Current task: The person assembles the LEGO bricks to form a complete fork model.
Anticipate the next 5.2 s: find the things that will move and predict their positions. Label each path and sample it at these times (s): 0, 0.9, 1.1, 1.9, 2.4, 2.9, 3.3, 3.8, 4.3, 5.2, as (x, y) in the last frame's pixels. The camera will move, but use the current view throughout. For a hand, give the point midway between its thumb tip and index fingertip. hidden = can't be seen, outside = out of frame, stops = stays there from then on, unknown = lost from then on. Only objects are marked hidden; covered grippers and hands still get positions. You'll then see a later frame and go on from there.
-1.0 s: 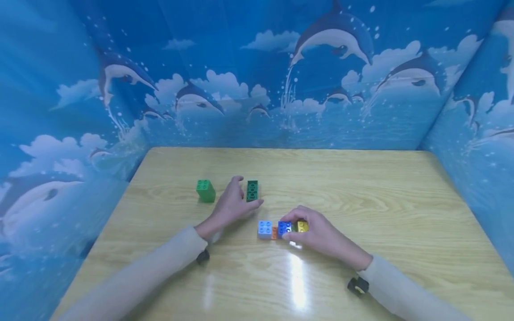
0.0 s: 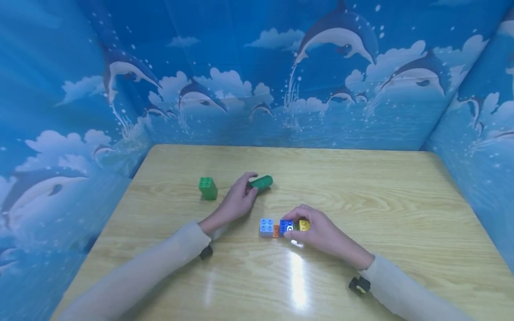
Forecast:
multicolored three-pronged LEGO assembly: (286, 229) (286, 229) (286, 229) (286, 229) (286, 229) (286, 229) (286, 229) (286, 229) (286, 229) (286, 207)
dark green 2x4 LEGO brick: (261, 184) (268, 196) (270, 195) (275, 197) (277, 196) (281, 196) stops
left hand: (257, 182) (271, 195) (272, 194) (275, 200) (275, 198) (277, 198) (275, 196) (269, 219) (265, 232) (265, 208)
right hand: (283, 228) (283, 228) (283, 228) (284, 228) (283, 228) (283, 228) (284, 227) (300, 227) (306, 233) (306, 210)

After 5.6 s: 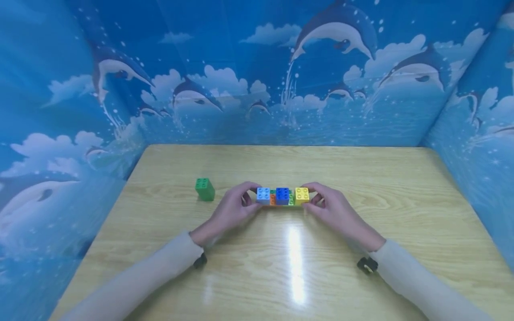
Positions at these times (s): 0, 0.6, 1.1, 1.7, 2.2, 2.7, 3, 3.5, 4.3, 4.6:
left hand: (261, 199) (260, 189) (262, 189) (269, 186) (280, 189) (280, 189) (280, 190) (269, 185) (202, 171) (204, 181)
right hand: (302, 198) (299, 189) (300, 188) (293, 186) (283, 189) stops

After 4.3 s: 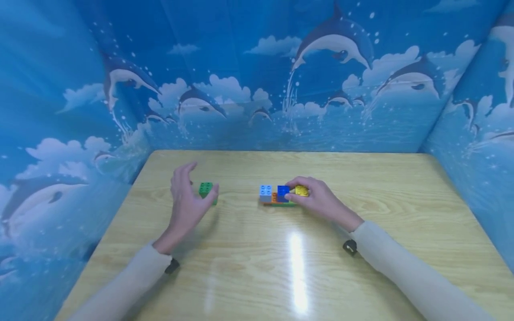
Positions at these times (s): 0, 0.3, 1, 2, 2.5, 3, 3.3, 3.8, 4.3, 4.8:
tall green LEGO block: (207, 192) (207, 192) (208, 196) (224, 204) (240, 209) (264, 221) (275, 225) (285, 227) stops
left hand: (207, 174) (208, 184) (208, 198) (222, 207) (238, 213) (263, 224) (274, 227) (283, 229) (282, 229) (259, 215)
right hand: (284, 192) (285, 193) (284, 192) (285, 193) (284, 192) (284, 192) (284, 192) (284, 192) (284, 191) (291, 181)

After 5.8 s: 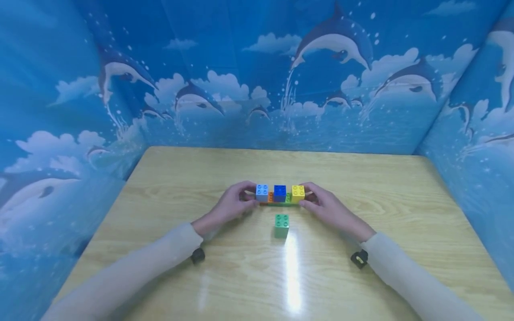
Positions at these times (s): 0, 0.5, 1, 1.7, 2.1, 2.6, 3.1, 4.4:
multicolored three-pronged LEGO assembly: (279, 194) (281, 191) (284, 194) (284, 206) (284, 208) (285, 212) (285, 214) (288, 205)
dark green 2x4 LEGO brick: (279, 205) (281, 206) (283, 209) (283, 222) (282, 223) (283, 225) (283, 226) (287, 220)
left hand: (258, 196) (259, 188) (260, 191) (258, 203) (257, 206) (258, 210) (259, 214) (263, 206)
right hand: (297, 195) (301, 188) (306, 191) (307, 204) (307, 205) (309, 210) (310, 213) (312, 207)

